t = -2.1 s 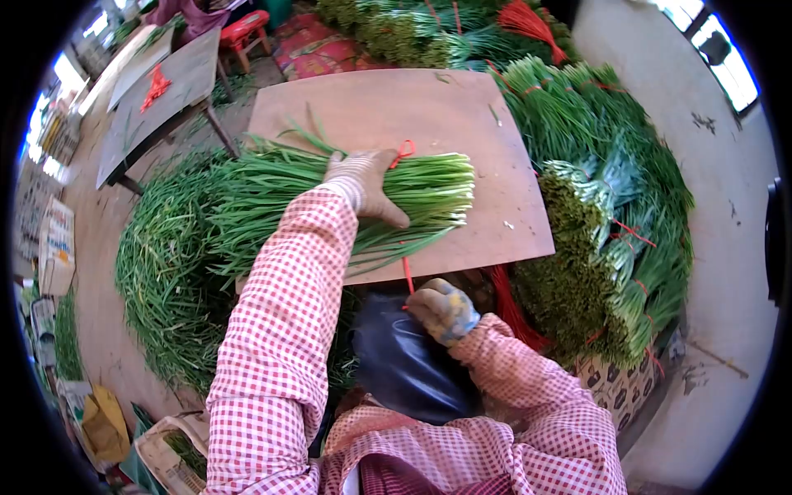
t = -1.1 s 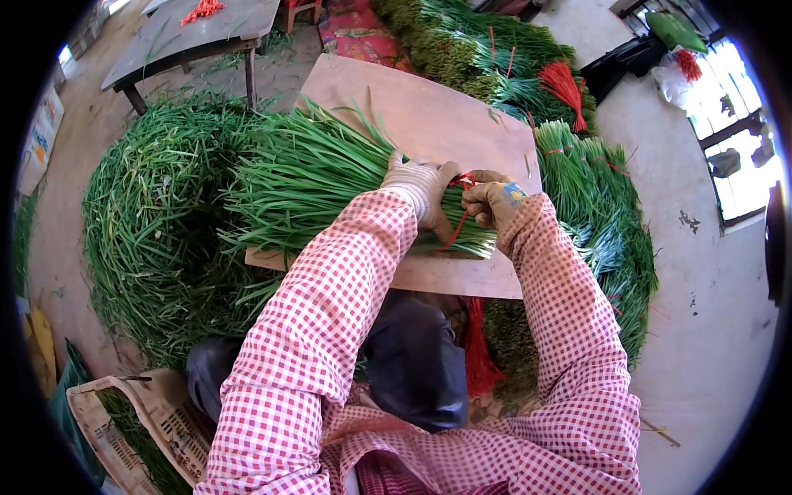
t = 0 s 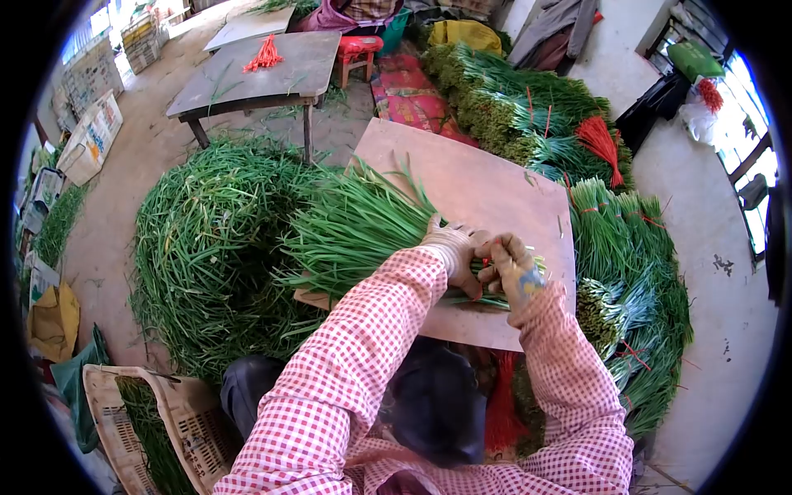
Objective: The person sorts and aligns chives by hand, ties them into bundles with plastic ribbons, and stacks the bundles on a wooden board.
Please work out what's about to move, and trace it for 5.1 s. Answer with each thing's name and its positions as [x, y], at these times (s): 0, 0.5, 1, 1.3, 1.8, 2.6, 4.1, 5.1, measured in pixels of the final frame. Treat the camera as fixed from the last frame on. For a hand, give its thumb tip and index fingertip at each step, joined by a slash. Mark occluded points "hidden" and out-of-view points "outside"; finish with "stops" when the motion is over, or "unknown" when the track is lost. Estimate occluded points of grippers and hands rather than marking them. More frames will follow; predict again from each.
large bundle of chives: [402, 241] [412, 255] [419, 257] [461, 273] [455, 263] [568, 164] [434, 276] [409, 267]
red plastic ribbon: [485, 257] [495, 273] [496, 292] [507, 306] [494, 298] hidden [458, 274] [487, 315]
left hand: [473, 299]/[483, 240] [473, 300]/[481, 237] [467, 307]/[482, 245] [475, 307]/[492, 245] [496, 365]/[485, 348] [543, 285]/[537, 238] [448, 307]/[436, 242] [465, 306]/[477, 265]
right hand: [493, 247]/[489, 250] [504, 277]/[505, 279] [504, 319]/[497, 321] [549, 259]/[543, 266] [498, 311]/[501, 279] [506, 297]/[516, 234] [474, 278]/[479, 263] [483, 352]/[484, 344]

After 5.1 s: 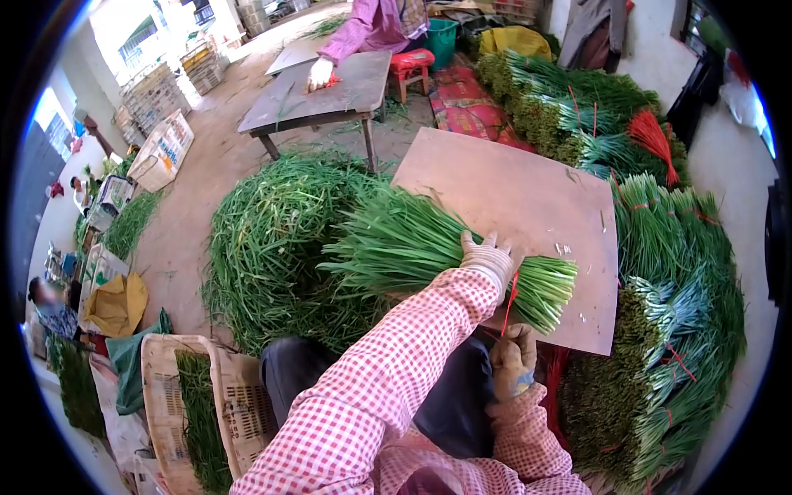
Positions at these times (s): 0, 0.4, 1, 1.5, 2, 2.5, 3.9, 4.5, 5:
large bundle of chives: [445, 254] [388, 220] [291, 350] [312, 350] [308, 334] [308, 327] [320, 360] [326, 369] [332, 365]
red plastic ribbon: [511, 297] [391, 224] [271, 323] [298, 334] [289, 332] [284, 344] [282, 367] [287, 374] [292, 369]
left hand: [496, 292]/[510, 254] [412, 205]/[396, 155] [276, 309]/[269, 286] [300, 319]/[287, 291] [278, 319]/[276, 284] [278, 330]/[274, 299] [291, 360]/[302, 326] [310, 377]/[315, 332] [317, 374]/[328, 336]
right hand: [506, 334]/[507, 326] [428, 413]/[419, 392] [329, 409]/[337, 378] [345, 416]/[343, 405] [364, 371]/[355, 355] [335, 385]/[338, 367] [349, 398]/[356, 384] [358, 407]/[370, 393] [366, 415]/[376, 399]

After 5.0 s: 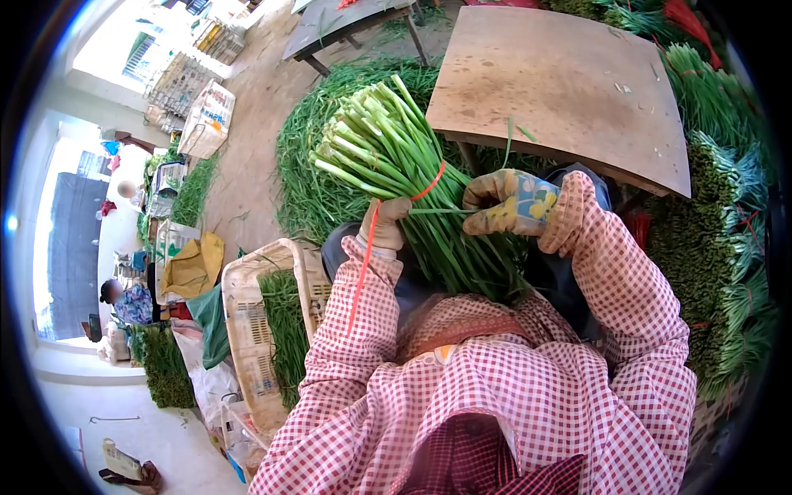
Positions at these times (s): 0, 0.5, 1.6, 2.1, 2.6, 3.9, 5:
large bundle of chives: [423, 196] [431, 188] [445, 212] [441, 190] [283, 119] [250, 188] [376, 134]
red plastic ribbon: [381, 208] [391, 205] [404, 215] [411, 215] [274, 208] [215, 195] [308, 125]
single chive stalk: [443, 212] hidden [471, 102] [435, 122] [361, 111] hidden hidden
left hand: [409, 204]/[416, 169] [410, 206]/[424, 168] [425, 227]/[450, 184] [446, 205]/[441, 145] [242, 148]/[246, 109] [232, 173]/[240, 148] [307, 98]/[340, 82]
right hand: [467, 229]/[475, 217] [448, 252]/[441, 242] [478, 103]/[467, 87] [439, 128]/[437, 99] [348, 115]/[327, 87] [426, 210]/[409, 150] [445, 203]/[433, 187]

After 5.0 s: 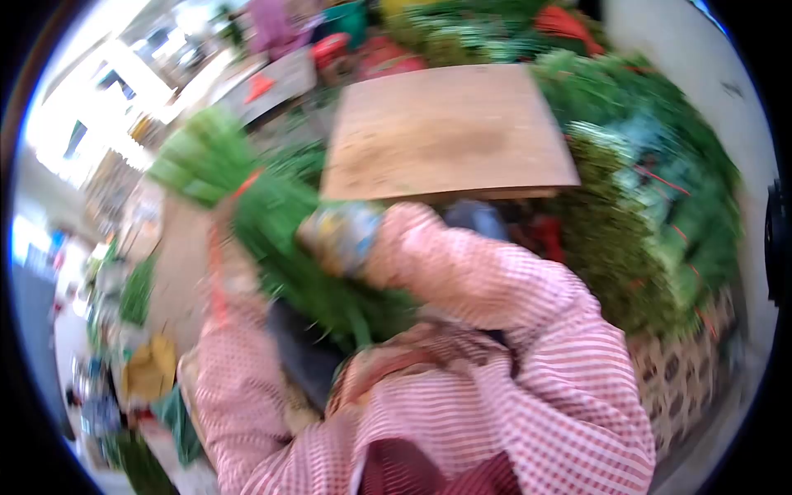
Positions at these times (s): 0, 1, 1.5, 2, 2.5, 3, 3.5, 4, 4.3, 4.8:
large bundle of chives: [272, 217] [560, 150] [581, 219] [719, 193] hidden hidden hidden hidden hidden hidden
red plastic ribbon: [225, 217] [537, 233] [576, 201] [750, 130] hidden hidden hidden hidden hidden hidden
left hand: [221, 196]/[244, 181] [569, 207]/[541, 117] [609, 229]/[591, 187] [658, 274]/[656, 188] [524, 219]/[530, 185] [521, 191]/[539, 159] [522, 188]/[542, 160] [523, 188]/[543, 160] [523, 191]/[539, 161] [529, 199]/[534, 170]
right hand: [332, 258]/[322, 249] [575, 274]/[637, 211] [529, 339]/[588, 273] [736, 238]/[727, 203] [531, 303]/[528, 283] [570, 320]/[568, 323] [562, 344]/[558, 346] [582, 317]/[576, 318] [583, 325]/[575, 329] [560, 303]/[561, 310]

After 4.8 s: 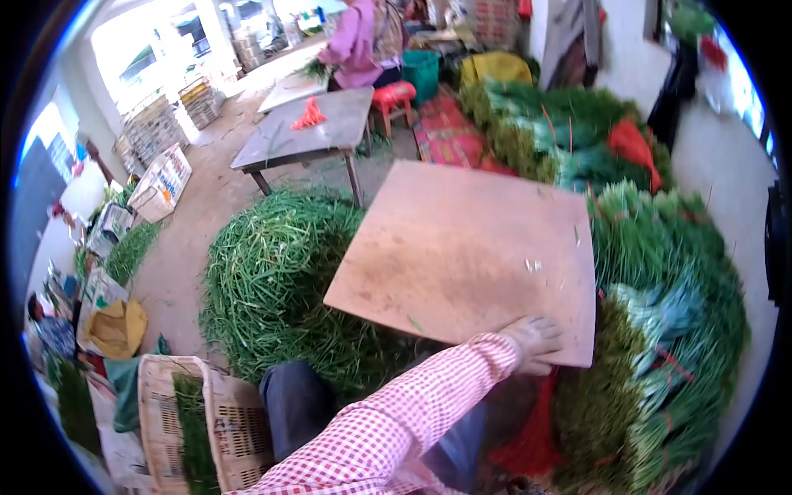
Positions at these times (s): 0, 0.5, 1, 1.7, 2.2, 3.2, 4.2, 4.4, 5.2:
red plastic ribbon: hidden [488, 323] [468, 283] [448, 296] stops
cream plastic basket of chives: hidden hidden [184, 419] [185, 465] [186, 469] outside [204, 468] [196, 455] [196, 455]
small bunch of chives: hidden hidden hidden [238, 470] [238, 470] [268, 485] [224, 456] [203, 453] [193, 380]
left hand: [541, 369]/[558, 339] [296, 335]/[281, 303] [208, 440]/[201, 431] [269, 491]/[262, 486] outside outside outside outside [190, 391]/[169, 374]
right hand: [528, 457]/[526, 461] [523, 262]/[521, 257] [461, 286]/[474, 252] [261, 386]/[252, 371] [205, 414]/[202, 412] outside [222, 468]/[218, 464] [204, 463]/[191, 457] [174, 368]/[174, 348]

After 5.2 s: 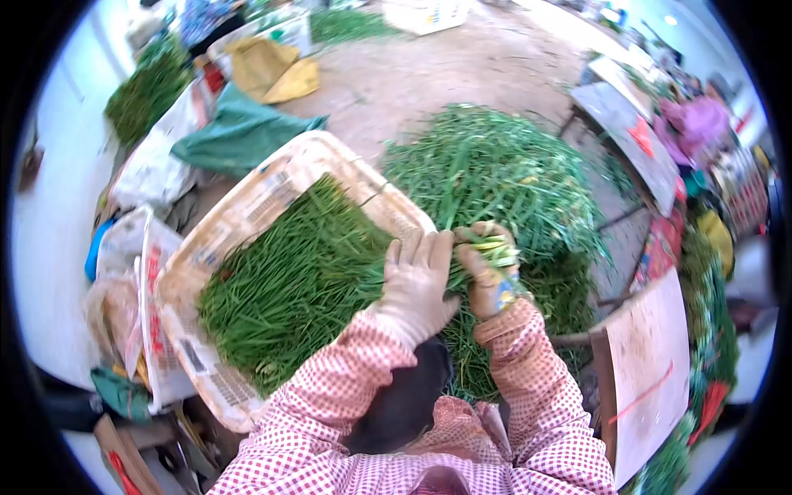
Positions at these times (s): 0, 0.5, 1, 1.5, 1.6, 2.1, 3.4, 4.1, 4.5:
small bunch of chives: [439, 262] [527, 348] [504, 323] [509, 329] [504, 331] [468, 284] [512, 288] [503, 306] [489, 329]
left hand: [453, 289]/[450, 246] [495, 367]/[559, 337] [537, 356]/[549, 317] [553, 373]/[549, 341] [547, 371]/[545, 345] [497, 280]/[497, 282] [542, 279]/[538, 272] [543, 331]/[540, 289] [510, 353]/[524, 309]
right hand: [470, 250]/[484, 224] [607, 398]/[625, 370] [590, 409]/[596, 358] [547, 385]/[553, 370] [559, 383]/[560, 373] [567, 393]/[560, 385] [546, 381]/[549, 334] [539, 371]/[535, 365] [562, 378]/[553, 364]

